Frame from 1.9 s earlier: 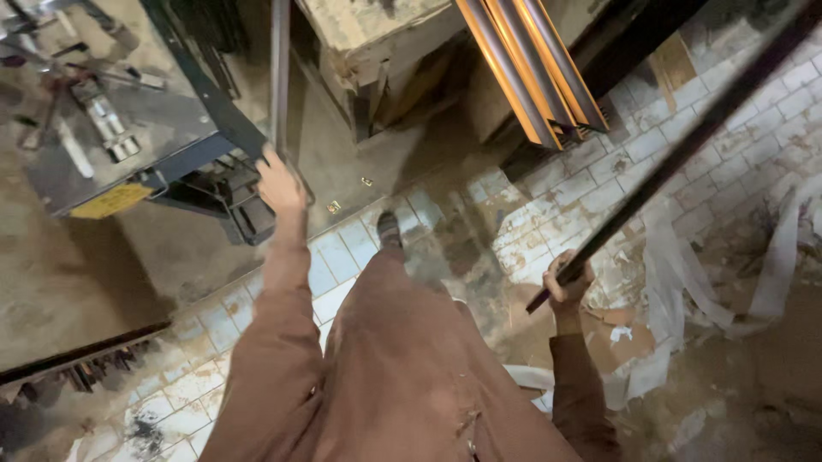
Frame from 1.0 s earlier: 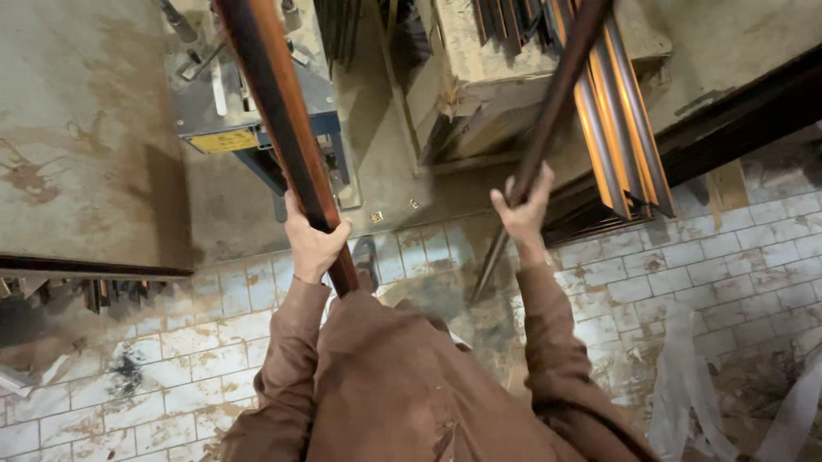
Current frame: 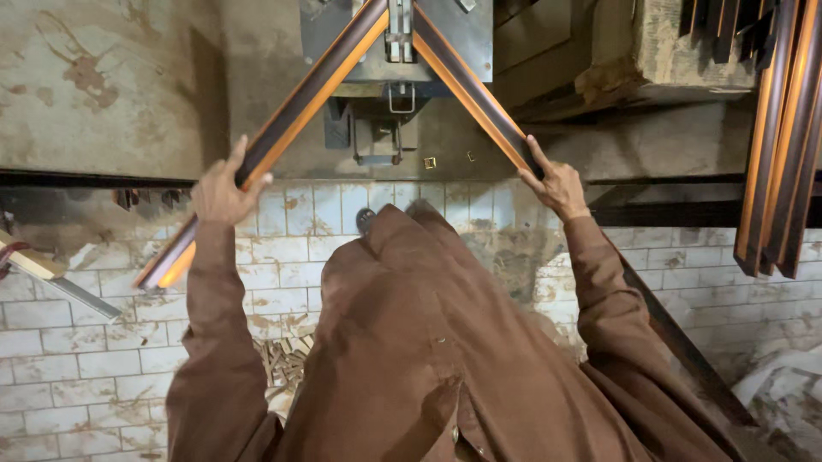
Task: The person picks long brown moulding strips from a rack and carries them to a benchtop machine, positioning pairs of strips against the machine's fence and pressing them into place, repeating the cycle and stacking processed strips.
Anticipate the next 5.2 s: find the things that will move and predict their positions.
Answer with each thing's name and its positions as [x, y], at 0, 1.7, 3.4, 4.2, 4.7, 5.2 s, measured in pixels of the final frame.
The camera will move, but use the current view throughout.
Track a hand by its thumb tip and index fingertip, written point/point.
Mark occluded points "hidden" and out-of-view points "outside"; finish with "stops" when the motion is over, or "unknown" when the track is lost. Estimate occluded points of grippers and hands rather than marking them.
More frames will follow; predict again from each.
short brown and orange moulding strip: [263, 151] [269, 118] hidden hidden [287, 142] [288, 146]
long brown and orange moulding strip: [565, 199] [568, 151] hidden hidden [561, 160] [561, 165]
left hand: [271, 180]/[244, 135] [325, 98]/[310, 47] unknown
right hand: [519, 174]/[532, 135] [528, 131]/[526, 92] unknown

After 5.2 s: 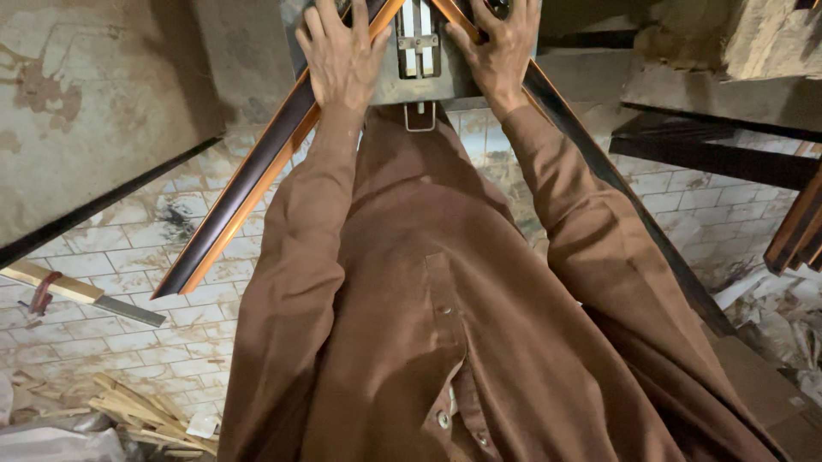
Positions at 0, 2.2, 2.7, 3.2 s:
short brown and orange moulding strip: [276, 144] [259, 132] [260, 134] [258, 125]
left hand: [384, 31]/outside [331, 63]/[277, 40] [333, 62]/[276, 38] [333, 67]/[270, 29]

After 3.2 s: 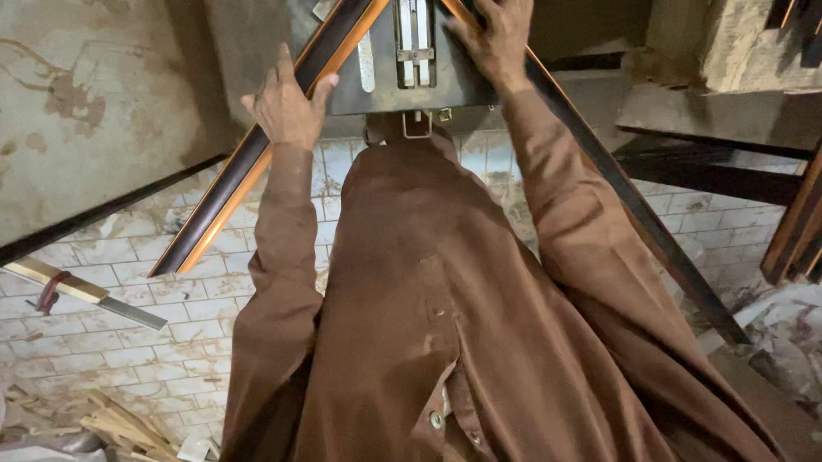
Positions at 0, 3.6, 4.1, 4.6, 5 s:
left hand: [336, 79]/[279, 44] [571, 277]/[561, 259] [570, 273]/[560, 255] [568, 269]/[557, 250] [563, 265]/[550, 246]

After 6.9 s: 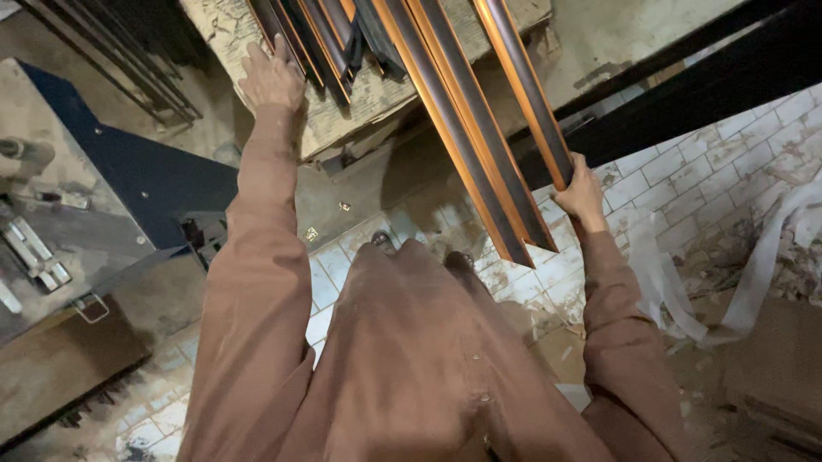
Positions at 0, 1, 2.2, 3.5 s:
short brown and orange moulding strip: [266, 22] [228, 37] [172, 133] [144, 396]
long brown and orange moulding strip: [527, 87] [520, 79] [558, 111] [340, 287]
left hand: [292, 65]/[276, 30] [264, 58]/[207, 43] [274, 228]/[230, 210] outside/[138, 459]
right hand: [550, 186]/[568, 149] [550, 177]/[562, 143] [567, 218]/[578, 193] [354, 302]/[344, 258]

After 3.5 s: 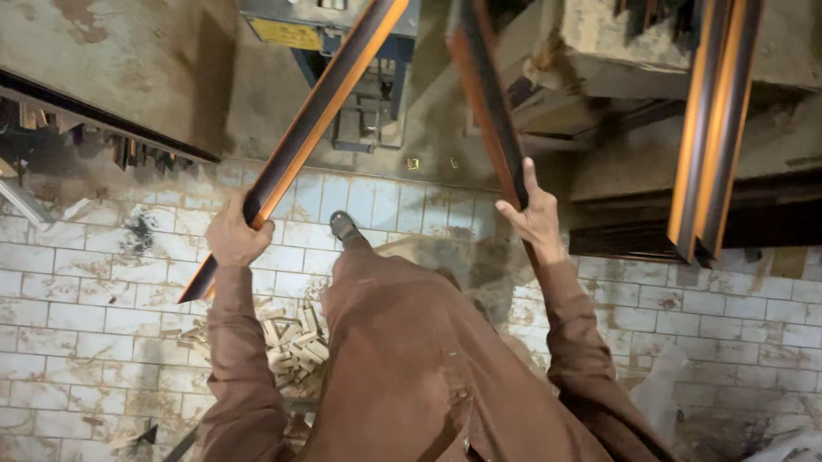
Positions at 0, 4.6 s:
short brown and orange moulding strip: [293, 148] [216, 88]
long brown and orange moulding strip: [512, 177] [479, 121]
left hand: [267, 219]/[251, 190] [334, 32]/[317, 11]
right hand: [498, 204]/[532, 158] [379, 31]/[393, 23]

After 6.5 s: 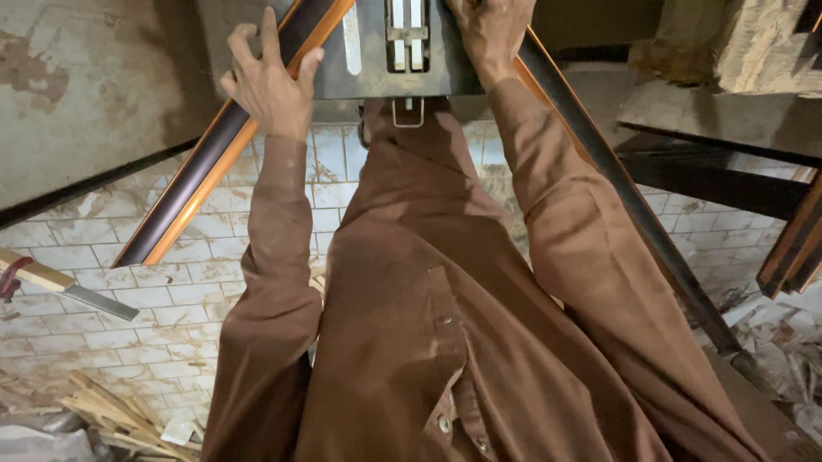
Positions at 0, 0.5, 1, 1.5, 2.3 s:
short brown and orange moulding strip: [234, 126] [243, 124] [241, 123] [241, 124] [306, 88]
long brown and orange moulding strip: hidden [601, 154] [600, 151] [609, 163] [617, 211]
left hand: [323, 51]/[268, 14] [329, 59]/[273, 22] [331, 55]/[274, 20] [327, 64]/[269, 16] [268, 204]/[222, 152]

